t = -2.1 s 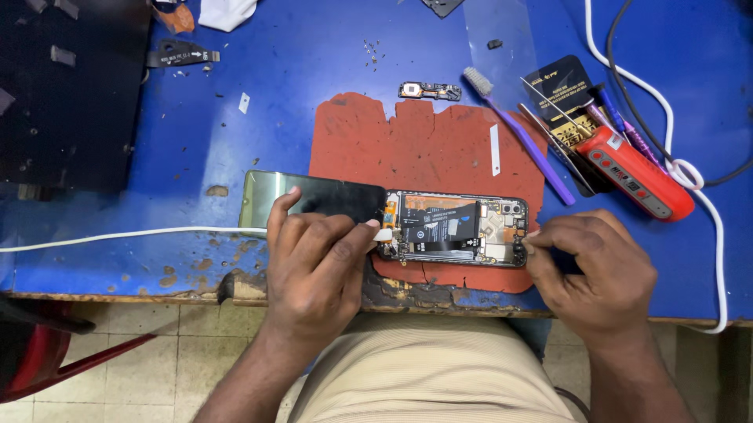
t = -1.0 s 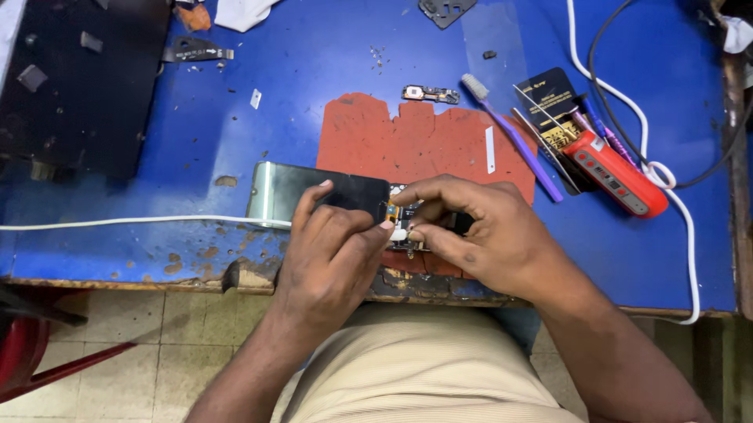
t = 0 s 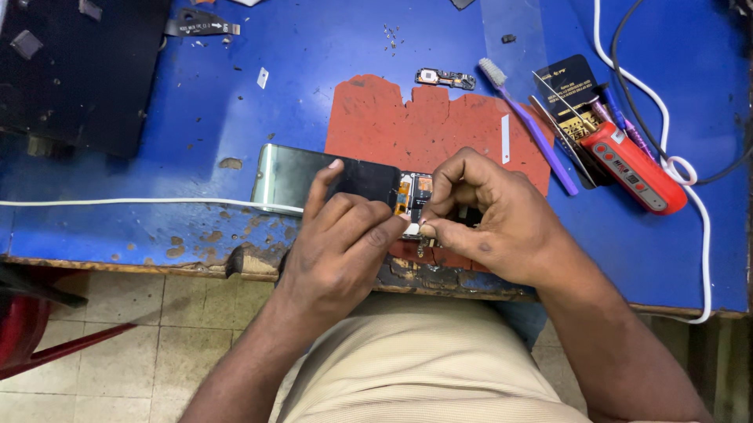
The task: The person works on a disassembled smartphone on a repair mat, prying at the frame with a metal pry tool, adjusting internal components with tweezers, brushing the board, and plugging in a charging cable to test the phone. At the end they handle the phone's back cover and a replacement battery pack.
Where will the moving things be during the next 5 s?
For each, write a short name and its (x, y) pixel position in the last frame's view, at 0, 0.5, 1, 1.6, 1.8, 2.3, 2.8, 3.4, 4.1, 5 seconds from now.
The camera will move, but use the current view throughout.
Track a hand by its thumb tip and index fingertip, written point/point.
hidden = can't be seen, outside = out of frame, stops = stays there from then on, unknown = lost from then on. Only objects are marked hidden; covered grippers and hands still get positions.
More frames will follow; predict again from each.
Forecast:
white charging cable: (188, 200) (187, 196) (184, 195) (160, 198) (163, 197) (259, 164) (332, 136) (518, 95) (570, 135) (562, 146)
opened smartphone body: (464, 214) (453, 212) (441, 213) (416, 214) (424, 213) (538, 188) (588, 157) (642, 132) (703, 148) (703, 152)
cracked black phone screen: (327, 184) (321, 182) (312, 181) (289, 183) (294, 182) (393, 150) (449, 127) (572, 92) (628, 115) (622, 122)
small charging port board with black flex cable: (422, 234) (414, 231) (403, 225) (379, 226) (385, 226) (493, 203) (567, 173) (647, 135) (702, 150) (701, 156)
left hand: (385, 236)/(400, 217) (382, 236)/(388, 219) (370, 230)/(375, 208) (348, 230)/(351, 210) (353, 231)/(357, 210) (450, 209)/(466, 186) (498, 175)/(509, 154) (599, 126)/(611, 113) (640, 145)/(661, 134) (629, 156)/(654, 146)
right hand: (429, 230)/(438, 200) (417, 226)/(431, 200) (417, 234)/(401, 191) (397, 236)/(384, 187) (397, 237)/(385, 192) (504, 215)/(488, 169) (645, 134)/(646, 101) (685, 158)/(684, 135) (745, 171)/outside outside

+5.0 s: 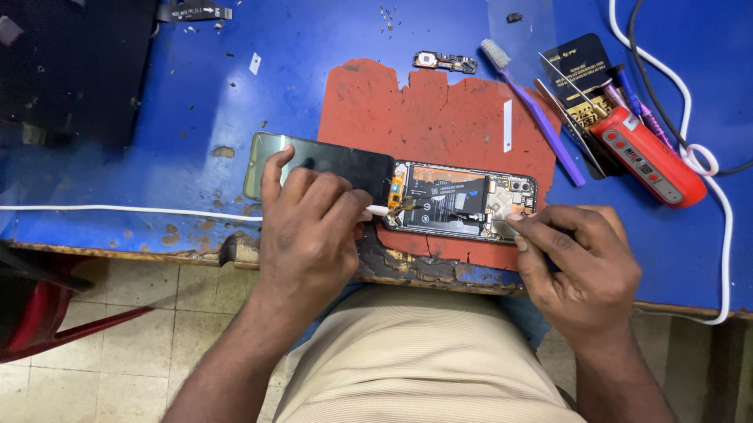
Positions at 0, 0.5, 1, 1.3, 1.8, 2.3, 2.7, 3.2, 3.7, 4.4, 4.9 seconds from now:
opened smartphone body: (464, 202) (465, 200) (464, 198) (460, 194) (459, 193) (458, 194) (459, 193) (459, 194) (463, 194) (458, 196) (429, 196)
cracked black phone screen: (320, 168) (319, 165) (319, 163) (317, 161) (316, 157) (314, 160) (313, 160) (313, 160) (316, 158) (313, 159) (305, 147)
small charging port board with black flex cable: (439, 211) (441, 207) (439, 210) (438, 212) (438, 210) (436, 205) (435, 202) (435, 201) (438, 207) (432, 211) (402, 214)
left hand: (344, 210)/(364, 200) (352, 202)/(365, 193) (352, 200)/(362, 182) (350, 195)/(356, 177) (348, 187)/(357, 164) (340, 189)/(353, 176) (338, 191)/(353, 176) (337, 193)/(354, 174) (351, 188)/(363, 166) (343, 189)/(355, 164) (298, 166)/(311, 151)
right hand: (524, 234)/(517, 212) (524, 232)/(518, 210) (518, 226)/(512, 204) (510, 217)/(504, 195) (510, 214)/(500, 192) (506, 214)/(499, 191) (506, 214)/(501, 191) (507, 215)/(500, 193) (512, 214)/(505, 192) (511, 212)/(503, 194) (618, 150)/(624, 142)

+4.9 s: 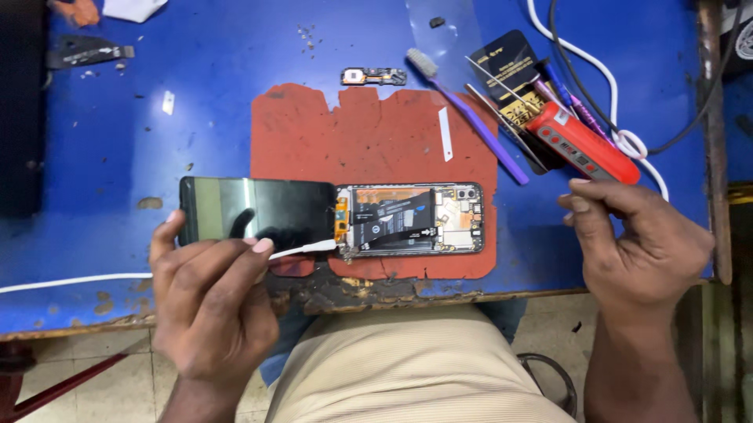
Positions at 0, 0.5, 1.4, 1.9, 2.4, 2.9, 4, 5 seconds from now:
white charging cable: (129, 276) (60, 258) stops
metal tweezers: (506, 126) (506, 126) (473, 102) (566, 91) (424, 150) (406, 157) (426, 150) (484, 166)
opened smartphone body: (412, 219) (412, 219) (412, 219) (412, 219) (393, 218) (393, 219) (384, 218) (382, 221)
red cordless soldering iron: (582, 143) (582, 143) (544, 72) stops
left hand: (251, 256)/(261, 244) (215, 179)/(233, 163) outside (242, 93)/(265, 77) (250, 133)/(274, 130) (234, 135)/(249, 136) (217, 144)/(269, 135) (233, 160)/(276, 154)
right hand: (580, 189)/(585, 181) (569, 143)/(575, 127) (488, 91)/(505, 84) (462, 83)/(475, 53) (343, 96)/(349, 74) (319, 94)/(314, 67) (350, 98)/(335, 73) (411, 117)/(406, 95)

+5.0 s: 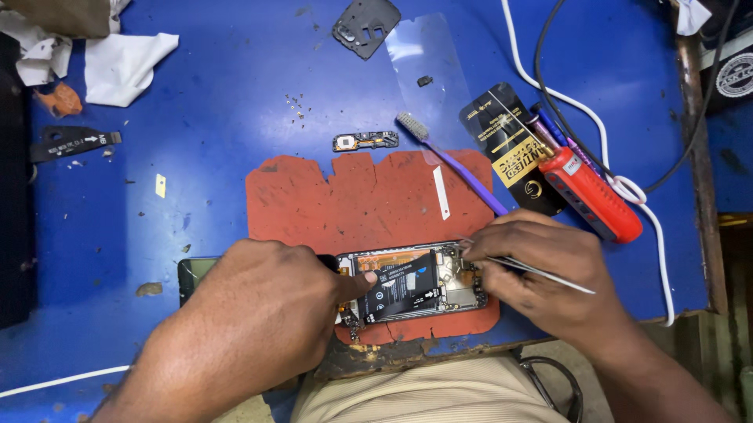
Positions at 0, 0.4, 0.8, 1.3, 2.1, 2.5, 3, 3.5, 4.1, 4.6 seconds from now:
metal tweezers: (532, 270) (556, 266) (564, 287) (559, 306) (580, 290) (581, 291) (573, 290) (569, 295) (569, 295) (557, 313)
opened smartphone body: (412, 281) (414, 280) (412, 285) (410, 285) (422, 292) (433, 284) stops
left hand: (318, 320)/(350, 299) (318, 316)/(357, 291) (319, 317)/(355, 293) (320, 322)/(353, 295) (356, 329)/(388, 292) (416, 326)/(425, 267) (438, 334)/(446, 246) stops
right hand: (482, 269)/(477, 252) (504, 264)/(502, 245) (512, 278)/(513, 257) (509, 293)/(513, 273) (533, 279)/(542, 266) (536, 279)/(541, 272) (531, 275)/(536, 272) (522, 276)/(533, 274) (526, 274)/(536, 272) (511, 283)/(525, 280)

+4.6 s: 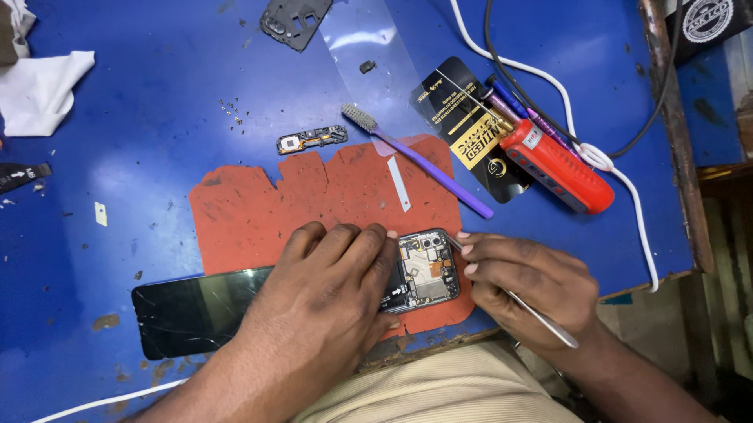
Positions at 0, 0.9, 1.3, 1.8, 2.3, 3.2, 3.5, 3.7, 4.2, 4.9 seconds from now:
metal tweezers: (514, 297) (538, 292) (550, 301) (570, 318) (560, 288) (517, 266) (518, 263) (507, 264) (521, 275) (536, 313)
opened smartphone body: (395, 275) (395, 283) (393, 299) (383, 324) (393, 313) (383, 291) (383, 289) (385, 288) (384, 292) (381, 297)
left hand: (391, 332)/(386, 238) (389, 345)/(389, 251) (404, 323)/(397, 251) (363, 295)/(352, 291) (370, 323)/(358, 275) (370, 348)/(370, 257) (368, 349)/(369, 254) (371, 344)/(371, 251) (368, 347)/(368, 257) (369, 353)/(366, 263)
right hand: (467, 269)/(478, 265) (489, 266)/(501, 267) (498, 281)/(509, 287) (524, 311)/(535, 313) (508, 280)/(527, 263) (468, 261)/(481, 246) (469, 255)/(485, 244) (458, 258)/(474, 246) (471, 263)/(485, 248) (478, 298)/(498, 287)

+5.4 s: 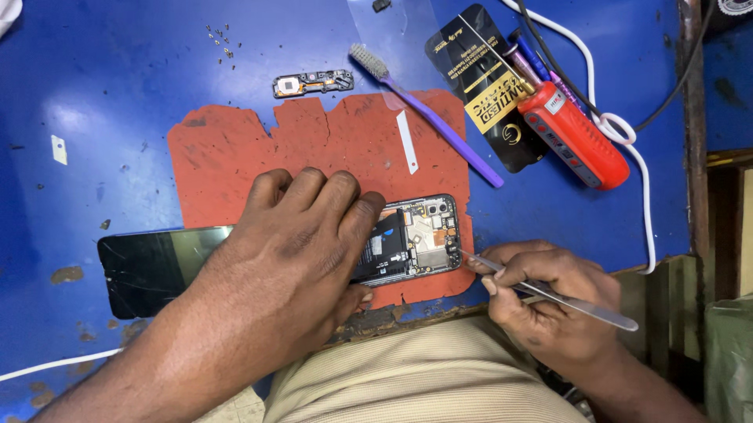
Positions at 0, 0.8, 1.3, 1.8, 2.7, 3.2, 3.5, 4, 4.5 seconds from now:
metal tweezers: (547, 295) (522, 293) (557, 277) (554, 283) (555, 291) (557, 300) (554, 302) (556, 299) (547, 297)
right hand: (488, 283)/(511, 271) (473, 296)/(482, 287) (502, 276)/(525, 262) (495, 277)/(520, 265) (491, 273)/(518, 264) (494, 276)/(525, 269) (490, 280)/(517, 273) (489, 276)/(513, 274) (484, 272)/(517, 263)

